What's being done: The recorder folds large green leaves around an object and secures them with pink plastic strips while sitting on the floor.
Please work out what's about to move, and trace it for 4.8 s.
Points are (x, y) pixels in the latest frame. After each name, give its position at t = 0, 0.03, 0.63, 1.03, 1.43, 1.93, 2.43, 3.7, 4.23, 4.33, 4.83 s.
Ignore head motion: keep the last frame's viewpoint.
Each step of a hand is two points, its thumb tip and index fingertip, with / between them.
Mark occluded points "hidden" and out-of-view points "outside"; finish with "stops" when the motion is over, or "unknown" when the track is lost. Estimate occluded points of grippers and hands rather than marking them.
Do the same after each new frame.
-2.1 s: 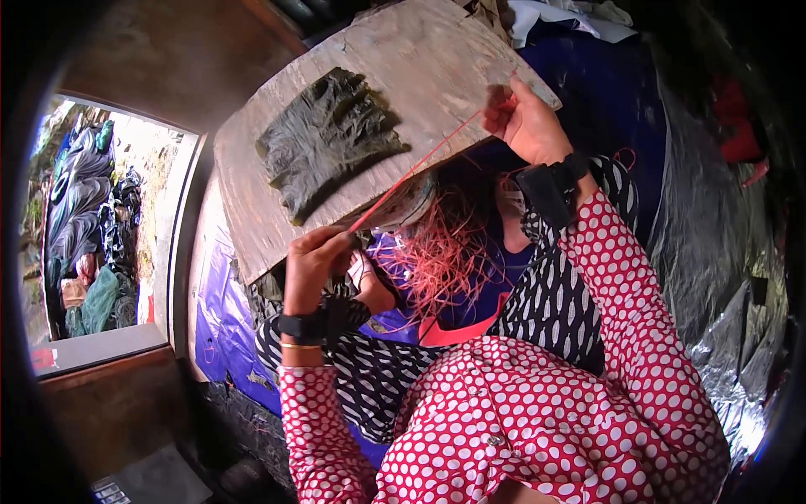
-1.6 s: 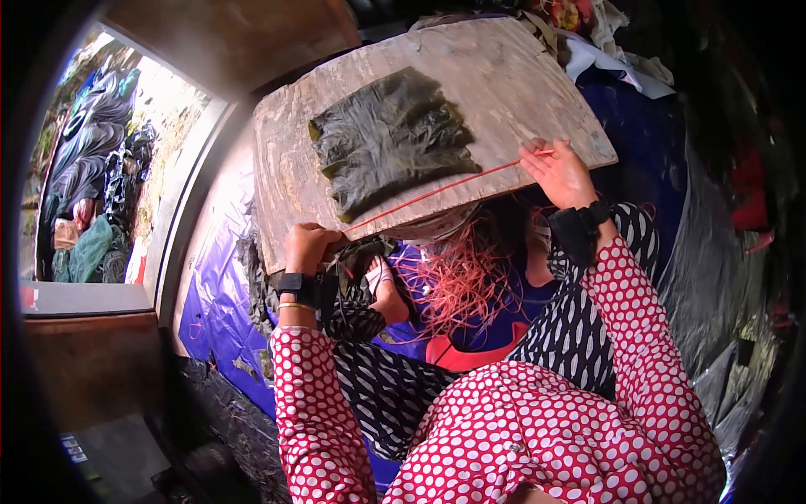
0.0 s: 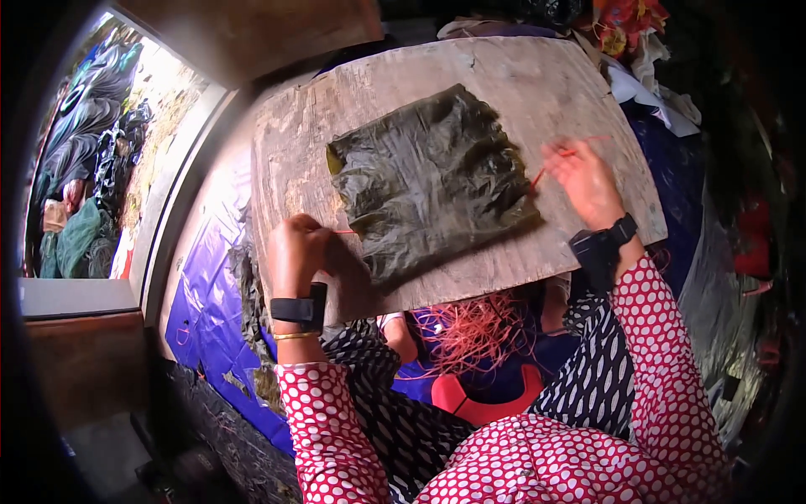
pink plastic strip: (538, 178) (529, 176) (520, 161) (522, 155) (512, 184) (533, 153) (530, 161) (529, 147) (513, 122) (497, 127) (455, 157)
folded dark green leaf bundle: (428, 184) (428, 184) (428, 184) (421, 166) (415, 153) (416, 157) (441, 193) stops
left hand: (317, 229)/(314, 230) (310, 231)/(307, 232) (299, 231)/(292, 228) (450, 249)/(451, 197) (414, 210)/(412, 187) (414, 222)/(413, 196) (469, 290)/(463, 239) (277, 219)/(279, 220) (381, 156)/(386, 156) (414, 154)/(418, 156) (450, 166)/(452, 161)
right hand: (571, 138)/(555, 142) (564, 139)/(548, 143) (530, 110)/(515, 121) (554, 113)/(537, 125) (541, 116)/(524, 132) (547, 111)/(531, 120) (557, 110)/(546, 119) (561, 113)/(552, 118) (493, 140)/(496, 150) (484, 148)/(487, 154) (465, 171)/(473, 175)

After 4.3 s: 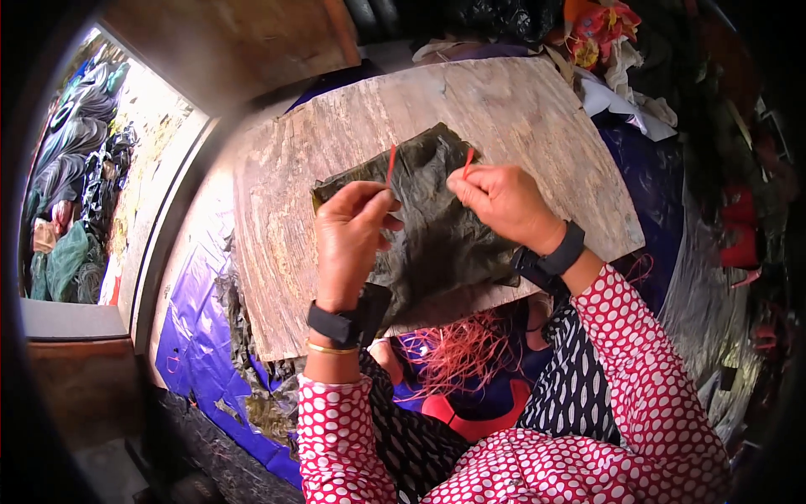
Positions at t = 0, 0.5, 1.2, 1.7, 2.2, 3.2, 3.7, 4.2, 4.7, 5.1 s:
pink plastic strip: (469, 161) (428, 192) (413, 191) (411, 194) (399, 201) (410, 206) (406, 209) (400, 209) (404, 204) (401, 213)
left hand: (388, 192)/(392, 193) (423, 201)/(425, 196) (406, 195)/(410, 192) (400, 197)/(401, 196) (387, 195)/(386, 199) (388, 211)/(393, 204) (393, 204)/(393, 203) (389, 202)/(389, 202) (390, 210)/(391, 206) (409, 222)/(410, 213)
right hand: (456, 183)/(460, 187) (439, 205)/(447, 208) (423, 178)/(422, 180) (430, 166)/(434, 170) (418, 246)/(417, 238) (426, 189)/(428, 193) (426, 211)/(420, 196) (416, 223)/(419, 217) (432, 180)/(426, 178) (412, 199)/(408, 210)

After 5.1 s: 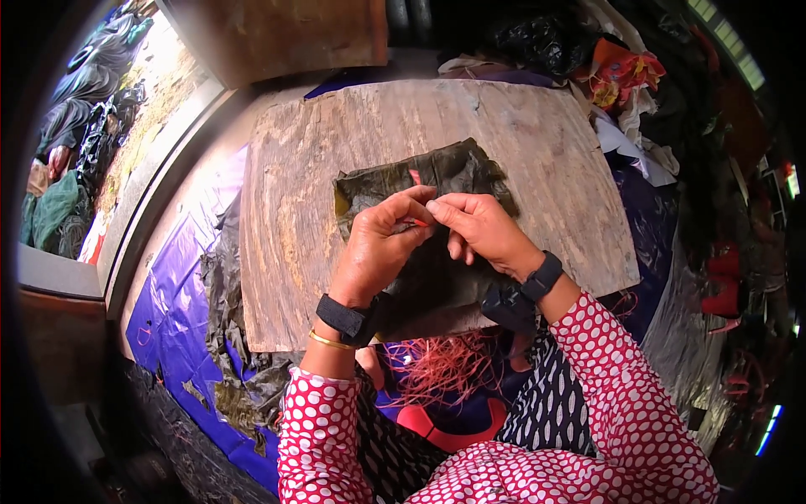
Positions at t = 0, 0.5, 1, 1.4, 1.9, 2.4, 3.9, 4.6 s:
pink plastic strip: (421, 220) (422, 207) (430, 214) (438, 213) (440, 218) (435, 220) (433, 229) (429, 218)
left hand: (428, 230)/(431, 222) (418, 216)/(418, 210) (430, 221)/(434, 212) (427, 231)/(433, 223) (432, 232)/(433, 221) (428, 224)/(424, 223) (431, 227)/(423, 213) (421, 215)/(413, 217)
right hand: (434, 208)/(426, 218) (444, 203)/(448, 200) (445, 199)/(448, 202) (449, 189)/(449, 192) (443, 193)/(439, 192) (434, 229)/(429, 211) (438, 221)/(435, 219) (435, 215)/(433, 215)

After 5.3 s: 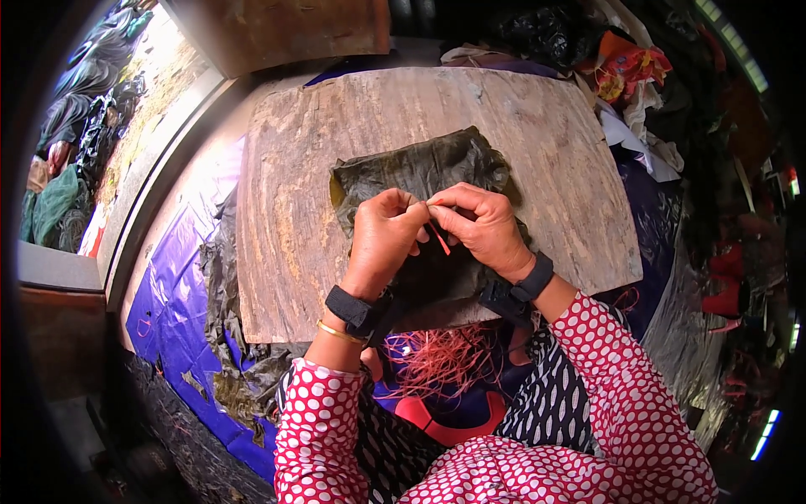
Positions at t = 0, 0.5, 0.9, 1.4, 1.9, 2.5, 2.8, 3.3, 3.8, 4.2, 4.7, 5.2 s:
pink plastic strip: (432, 220) (427, 210) (433, 204) (431, 213) (437, 217) (435, 212) (434, 218) (428, 217) (426, 211) (430, 215) (427, 211) (423, 209)
left hand: (422, 207)/(424, 216) (421, 207)/(429, 209) (428, 209)/(432, 210) (428, 208)/(429, 210) (428, 209)/(427, 217) (430, 212)/(429, 214) (426, 208)/(426, 214) (428, 211)/(423, 215) (421, 208)/(421, 216) (417, 200)/(423, 213) (411, 201)/(415, 208) (405, 210)/(403, 210)

